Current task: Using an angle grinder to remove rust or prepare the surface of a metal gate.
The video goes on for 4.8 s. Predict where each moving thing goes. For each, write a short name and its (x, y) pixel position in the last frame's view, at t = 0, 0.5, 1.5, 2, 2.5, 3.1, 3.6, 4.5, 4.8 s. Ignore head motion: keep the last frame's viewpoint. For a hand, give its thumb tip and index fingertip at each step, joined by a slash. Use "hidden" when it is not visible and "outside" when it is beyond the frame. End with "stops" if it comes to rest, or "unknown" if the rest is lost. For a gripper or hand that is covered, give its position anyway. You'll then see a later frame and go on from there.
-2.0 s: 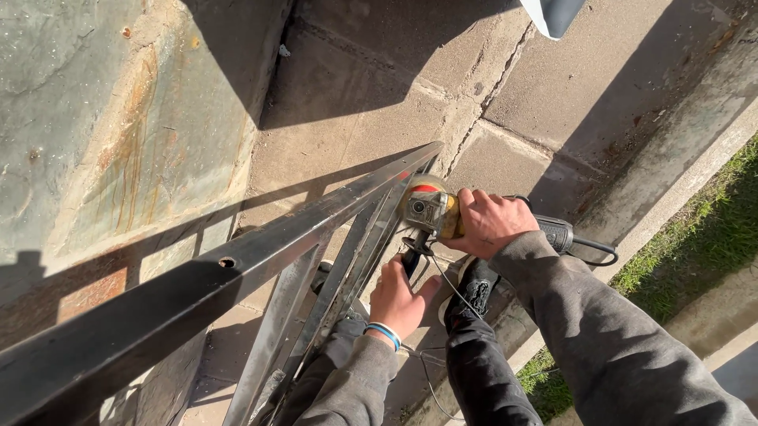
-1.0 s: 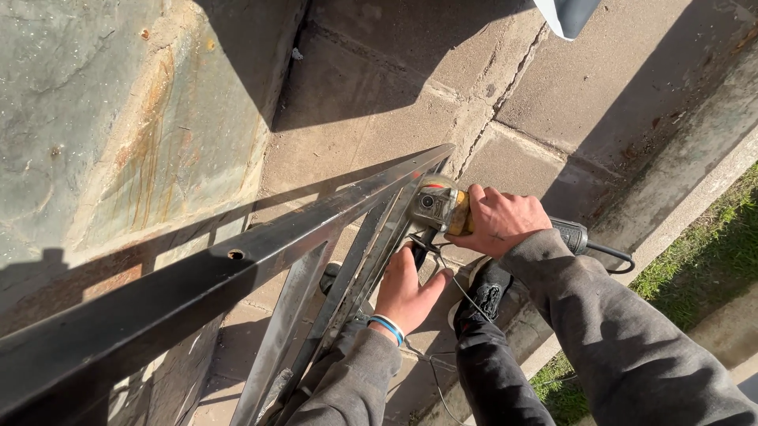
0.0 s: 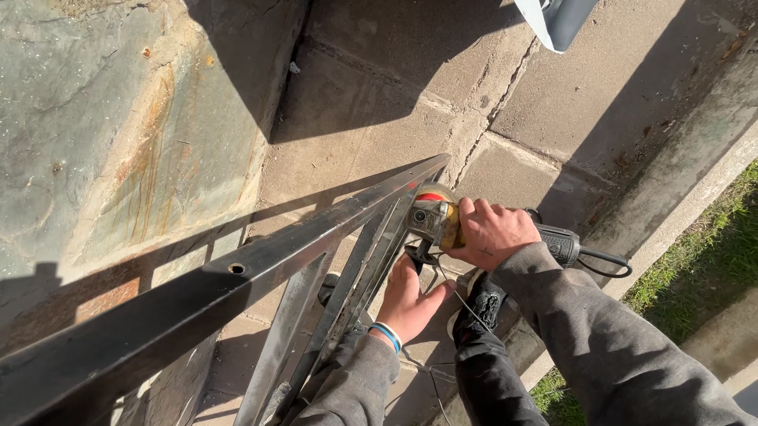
yellow corded angle grinder: (457, 226) (456, 223) (426, 315) (409, 354) (372, 377) (365, 392) (363, 395) outside (343, 417)
left hand: (451, 284)/(422, 255) (447, 285)/(405, 252) (410, 380)/(397, 358) (416, 419)/(406, 406) outside/(382, 419) outside outside/(353, 424) outside outside
right hand: (445, 258)/(471, 205) (443, 255)/(467, 197) (418, 349)/(431, 293) (404, 391)/(415, 337) (377, 420)/(370, 365) outside/(366, 370) outside/(366, 377) outside/(334, 408) outside/(345, 405)

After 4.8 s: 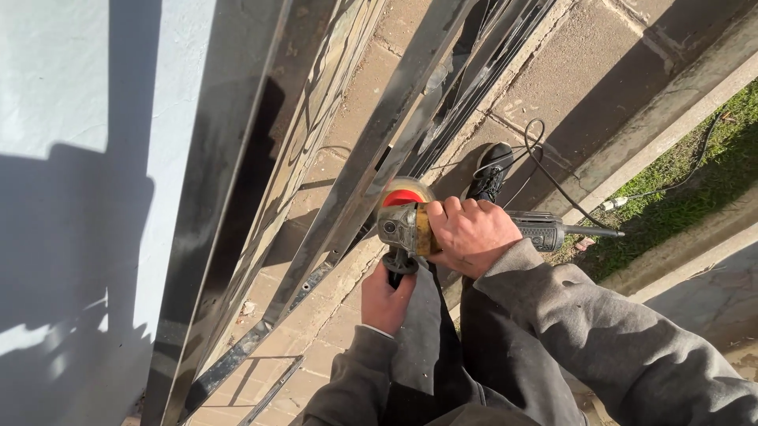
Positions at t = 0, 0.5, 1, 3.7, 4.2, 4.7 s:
yellow corded angle grinder: (426, 230) (429, 231) (432, 230) (490, 283) (448, 240) (433, 213)
right hand: (429, 264)/(439, 212) (433, 262)/(446, 205) (430, 263)/(447, 212) (470, 305)/(508, 281) (438, 268)/(462, 211) (428, 245)/(439, 192)

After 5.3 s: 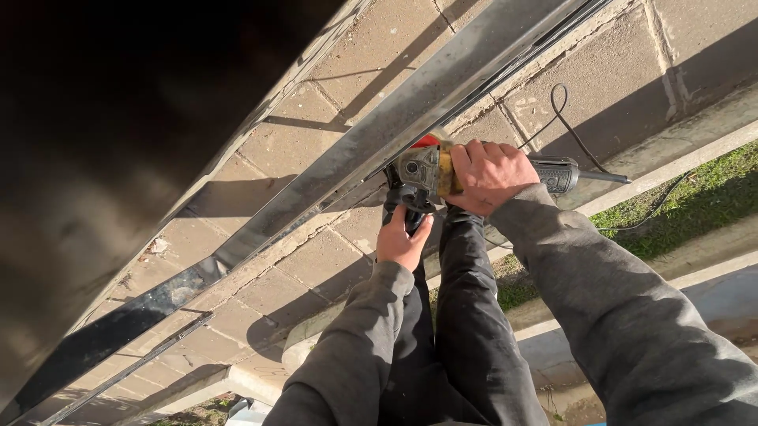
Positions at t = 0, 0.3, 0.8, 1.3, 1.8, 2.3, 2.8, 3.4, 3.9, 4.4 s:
yellow corded angle grinder: (449, 172) (452, 173) (448, 179) (446, 199) (451, 172) (447, 174) (455, 176) (458, 168) (443, 167) (439, 176)
left hand: (430, 219)/(418, 205) (430, 219)/(417, 206) (425, 228)/(414, 214) (430, 241)/(421, 229) (427, 227)/(420, 216) (425, 229)/(416, 216) (424, 226)/(415, 211) (427, 213)/(419, 196) (418, 209)/(407, 195) (415, 220)/(403, 215)
right hand: (444, 201)/(463, 153) (444, 204)/(461, 152) (442, 209)/(460, 157) (445, 226)/(460, 173) (440, 204)/(466, 155) (439, 204)/(464, 155) (444, 205)/(469, 153) (448, 193)/(478, 142) (435, 187)/(466, 139) (430, 205)/(459, 151)

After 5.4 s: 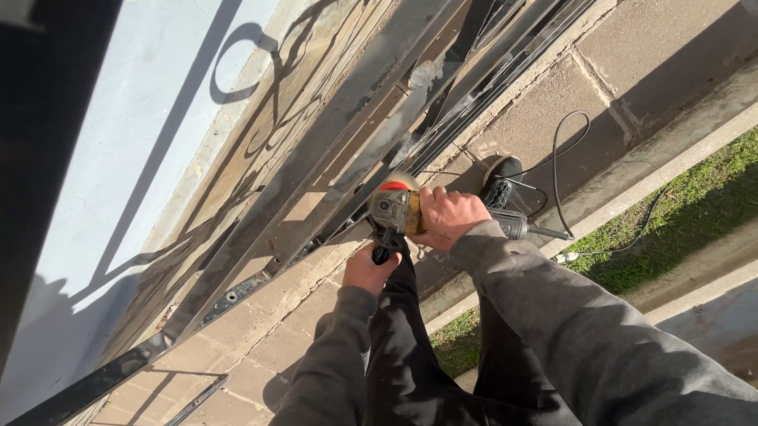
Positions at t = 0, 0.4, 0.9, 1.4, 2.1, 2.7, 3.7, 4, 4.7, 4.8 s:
yellow corded angle grinder: (417, 213) (417, 208) (418, 202) (417, 204) (422, 213) (405, 234) (432, 234) (440, 227) (432, 222) (439, 214)
left hand: (399, 257)/(389, 249) (399, 249)/(389, 242) (396, 244)/(384, 236) (395, 249)/(385, 243) (397, 254)/(386, 246) (387, 270)/(378, 265) (393, 266)/(377, 257) (401, 265)/(384, 251) (404, 266)/(389, 250) (409, 259)/(394, 244)
right hand: (412, 244)/(431, 191) (412, 240)/(435, 187) (409, 230)/(435, 179) (406, 237)/(430, 181) (409, 240)/(434, 196) (402, 258)/(423, 215) (423, 253)/(440, 216) (428, 245)/(446, 208) (423, 237)/(441, 198) (429, 230)/(447, 191)

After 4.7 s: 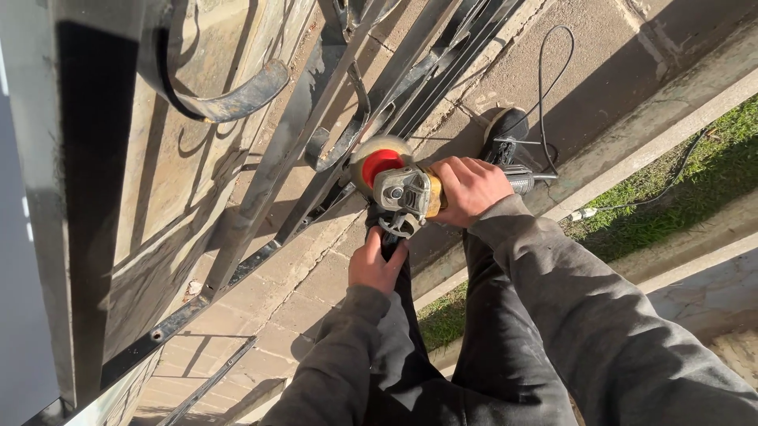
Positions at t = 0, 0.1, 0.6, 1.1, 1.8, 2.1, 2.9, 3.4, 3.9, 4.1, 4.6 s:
yellow corded angle grinder: (434, 195) (441, 186) (456, 165) (450, 161) (448, 168) (445, 165) (430, 177) (432, 191) (438, 173) (429, 186) (442, 177)
left hand: (408, 243)/(391, 227) (412, 236)/(396, 220) (434, 221)/(418, 209) (439, 214)/(429, 201) (434, 218)/(426, 206) (435, 218)/(427, 209) (421, 226)/(413, 218) (426, 238)/(418, 230) (427, 225)/(418, 217) (422, 233)/(415, 224) (431, 228)/(425, 220)
right hand: (425, 211)/(441, 168) (431, 204)/(447, 161) (447, 194)/(459, 139) (448, 196)/(451, 134) (439, 200)/(457, 145) (436, 198)/(460, 148) (420, 209)/(439, 155) (431, 222)/(445, 171) (431, 206)/(450, 152) (428, 219)/(439, 163) (436, 210)/(453, 156)

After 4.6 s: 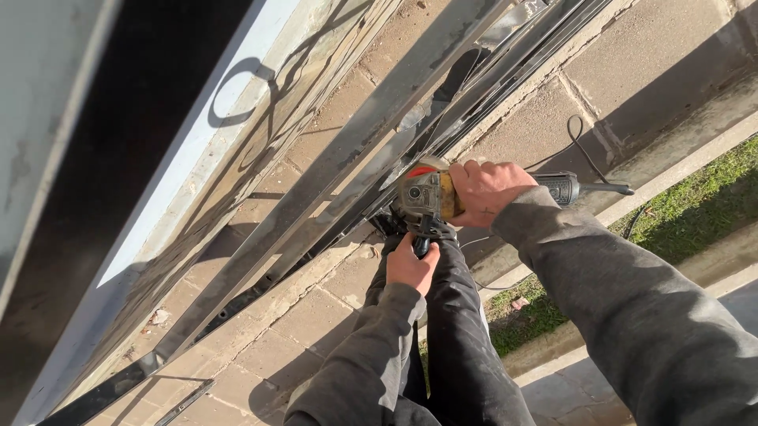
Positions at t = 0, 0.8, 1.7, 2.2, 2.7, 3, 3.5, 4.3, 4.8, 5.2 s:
yellow corded angle grinder: (450, 195) (453, 179) (460, 179) (469, 168) (463, 181) (464, 186) (441, 202) (438, 206) (442, 193) (429, 203)
left hand: (436, 245)/(428, 237) (436, 230)/(428, 219) (443, 228)/(434, 220) (443, 224)/(434, 217) (445, 231)/(435, 223) (446, 232)/(437, 226) (428, 247)/(421, 239) (423, 249)/(417, 239) (424, 240)/(415, 234) (417, 250)/(409, 239)
right hand: (445, 226)/(463, 175) (447, 209)/(467, 160) (456, 208)/(472, 158) (458, 200)/(476, 149) (458, 210)/(473, 160) (461, 209)/(476, 158) (439, 231)/(452, 176) (436, 236)/(454, 178) (438, 223)/(457, 169) (430, 234)/(444, 181)

